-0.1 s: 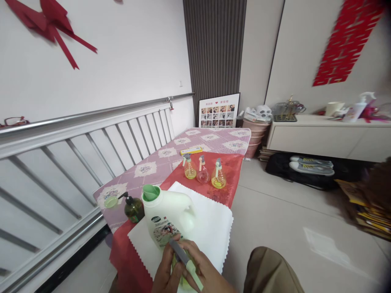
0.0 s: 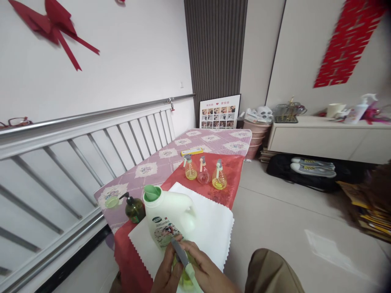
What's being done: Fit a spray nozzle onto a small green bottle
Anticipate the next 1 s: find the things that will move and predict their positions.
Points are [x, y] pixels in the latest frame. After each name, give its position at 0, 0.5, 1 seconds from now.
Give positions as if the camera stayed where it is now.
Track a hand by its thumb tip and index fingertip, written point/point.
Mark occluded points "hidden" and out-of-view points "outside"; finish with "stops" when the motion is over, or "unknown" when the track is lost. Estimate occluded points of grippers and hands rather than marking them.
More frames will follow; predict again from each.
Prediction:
right hand: [181, 263]/[172, 244] [180, 261]/[171, 246] [182, 269]/[175, 253]

